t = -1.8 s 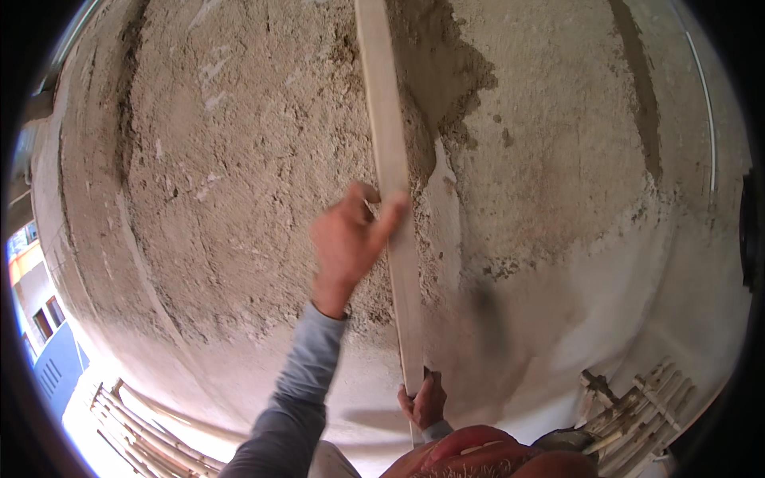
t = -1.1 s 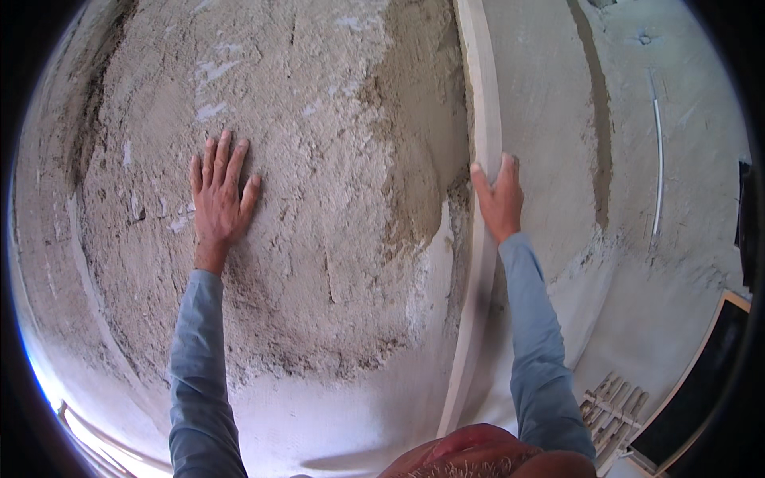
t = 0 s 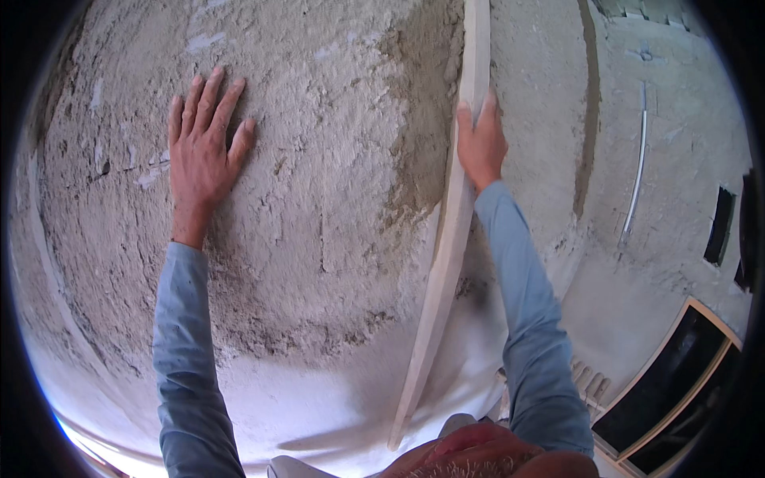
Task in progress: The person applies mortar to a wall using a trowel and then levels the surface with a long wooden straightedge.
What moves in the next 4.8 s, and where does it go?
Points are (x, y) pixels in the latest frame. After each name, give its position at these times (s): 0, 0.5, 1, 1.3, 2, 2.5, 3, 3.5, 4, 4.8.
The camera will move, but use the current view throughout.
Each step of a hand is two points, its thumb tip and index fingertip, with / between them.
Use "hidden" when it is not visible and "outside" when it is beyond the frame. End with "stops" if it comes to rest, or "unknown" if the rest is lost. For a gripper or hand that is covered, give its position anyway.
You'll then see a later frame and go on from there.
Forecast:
long wooden straightedge: (469, 137) (471, 127) (459, 189) (472, 189) (464, 183) (418, 194) (465, 118) (462, 110) (479, 120) (488, 108)
right hand: (464, 102)/(495, 86) (470, 62)/(499, 50) (462, 123)/(484, 111) (480, 66)/(501, 60) (473, 69)/(496, 63) (410, 230)/(445, 207) (466, 73)/(491, 53) (463, 52)/(485, 30) (478, 77)/(502, 58) (489, 50)/(512, 32)

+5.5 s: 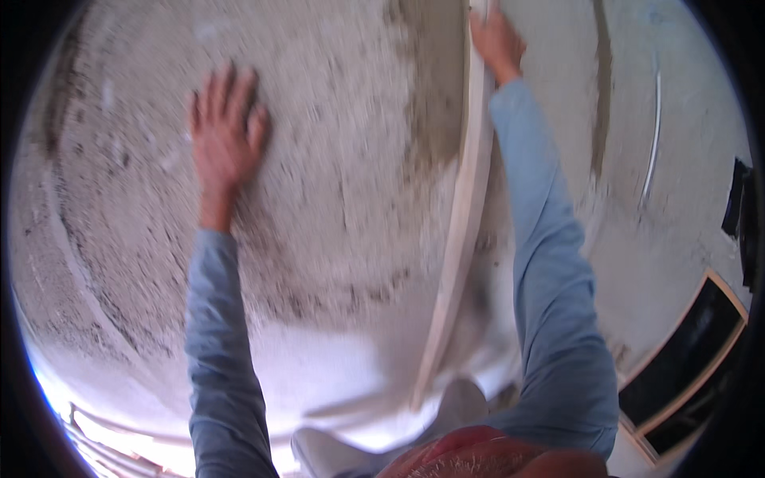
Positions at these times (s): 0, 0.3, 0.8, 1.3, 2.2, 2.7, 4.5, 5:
long wooden straightedge: (479, 102) (497, 140) (458, 155) (463, 158) (461, 136) (401, 179) hidden hidden
wooden-handled trowel: hidden hidden hidden hidden hidden hidden (555, 403) (539, 430)
left hand: (258, 107)/(248, 71) (269, 111)/(263, 68) (260, 112)/(251, 72) (256, 108)/(250, 68) (256, 111)/(251, 73) (279, 89)/(264, 56) unknown
right hand: (474, 9)/outside (492, 4)/(513, 3) (460, 76)/(485, 52) (467, 54)/(492, 40) (462, 45)/(489, 29) (389, 208)/(425, 175) (560, 409)/(558, 405) (530, 438)/(533, 437)

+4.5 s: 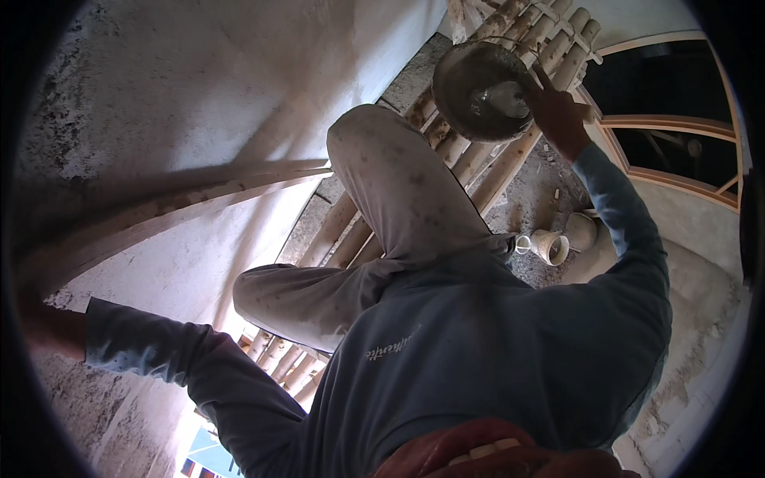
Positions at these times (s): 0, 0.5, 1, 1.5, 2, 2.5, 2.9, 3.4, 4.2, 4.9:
wooden-handled trowel: (532, 103) (511, 148) (492, 96) hidden hidden (533, 152) (547, 177) hidden hidden hidden
right hand: (532, 97)/(528, 90) (494, 139)/(499, 137) (487, 100)/(482, 111) unknown

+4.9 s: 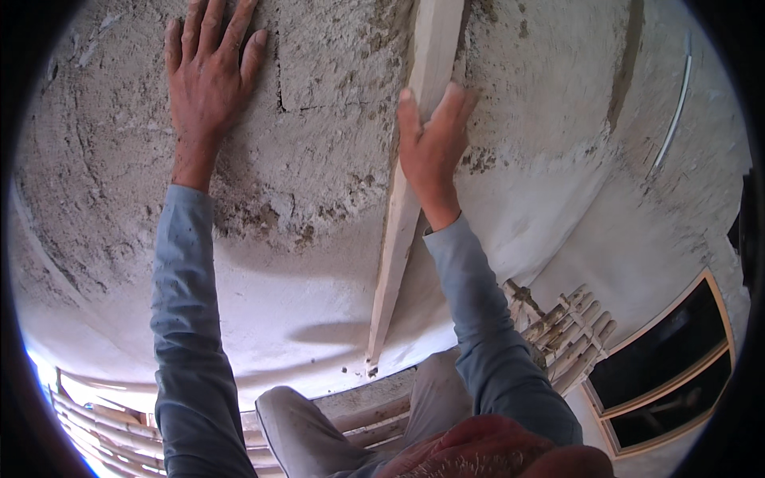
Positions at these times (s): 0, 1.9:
long wooden straightedge: (430, 78) (411, 91)
left hand: (272, 35)/outside (255, 41)/outside
right hand: (405, 88)/(444, 81) (388, 117)/(426, 101)

